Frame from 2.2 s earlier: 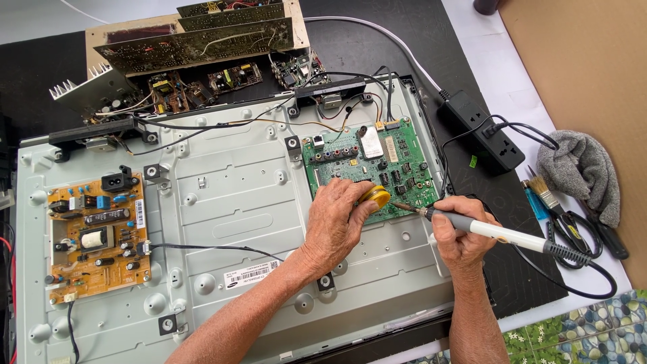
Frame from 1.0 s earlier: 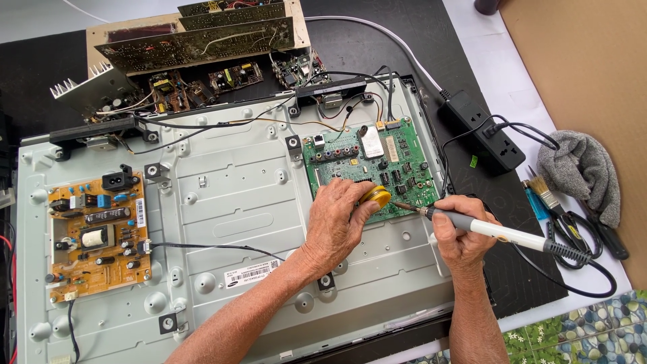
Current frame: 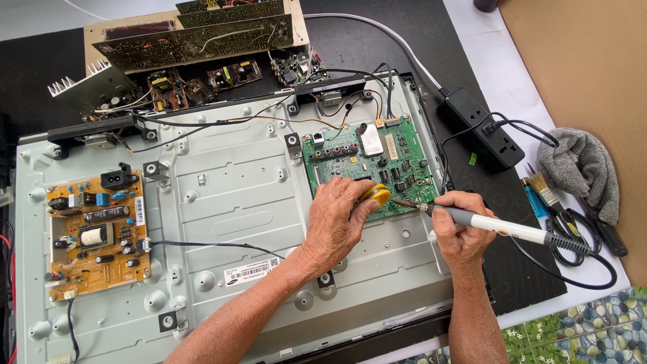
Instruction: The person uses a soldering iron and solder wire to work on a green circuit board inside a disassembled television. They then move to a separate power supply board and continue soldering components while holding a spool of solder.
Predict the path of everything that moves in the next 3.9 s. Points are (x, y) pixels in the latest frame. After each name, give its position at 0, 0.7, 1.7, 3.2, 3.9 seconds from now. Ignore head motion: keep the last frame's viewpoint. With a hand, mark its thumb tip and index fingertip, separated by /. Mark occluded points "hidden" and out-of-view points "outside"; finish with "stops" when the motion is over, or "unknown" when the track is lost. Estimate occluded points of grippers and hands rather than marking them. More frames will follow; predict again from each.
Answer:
left hand: (381, 201)/(377, 186) (380, 202)/(376, 187) (379, 199)/(376, 184) (371, 197)/(376, 176) (352, 192)/(371, 174)

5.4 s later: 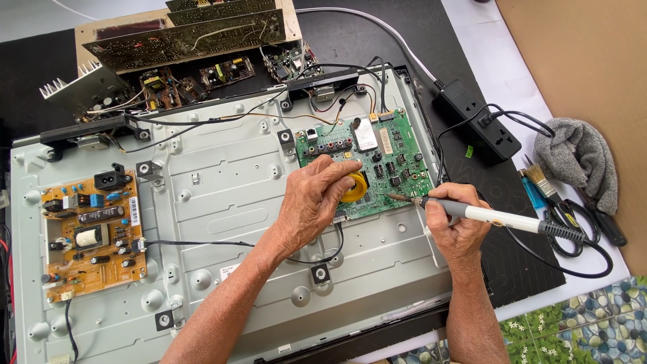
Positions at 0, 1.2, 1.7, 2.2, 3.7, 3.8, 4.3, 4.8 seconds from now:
white and gray soldering iron: (482, 215) (523, 232) (523, 228) (515, 228) (509, 226) stops
yellow solder wire spool: (352, 186) (381, 202) (410, 181) (427, 181) (423, 175) stops
left hand: (348, 178)/(359, 164) (375, 201)/(389, 180) (412, 177)/(422, 158) (431, 178)/(441, 163) (429, 173)/(433, 165) stops
right hand: (430, 197)/(433, 195) (480, 205)/(482, 199) (481, 196)/(482, 198) (476, 198)/(476, 201) (469, 197)/(471, 200) stops

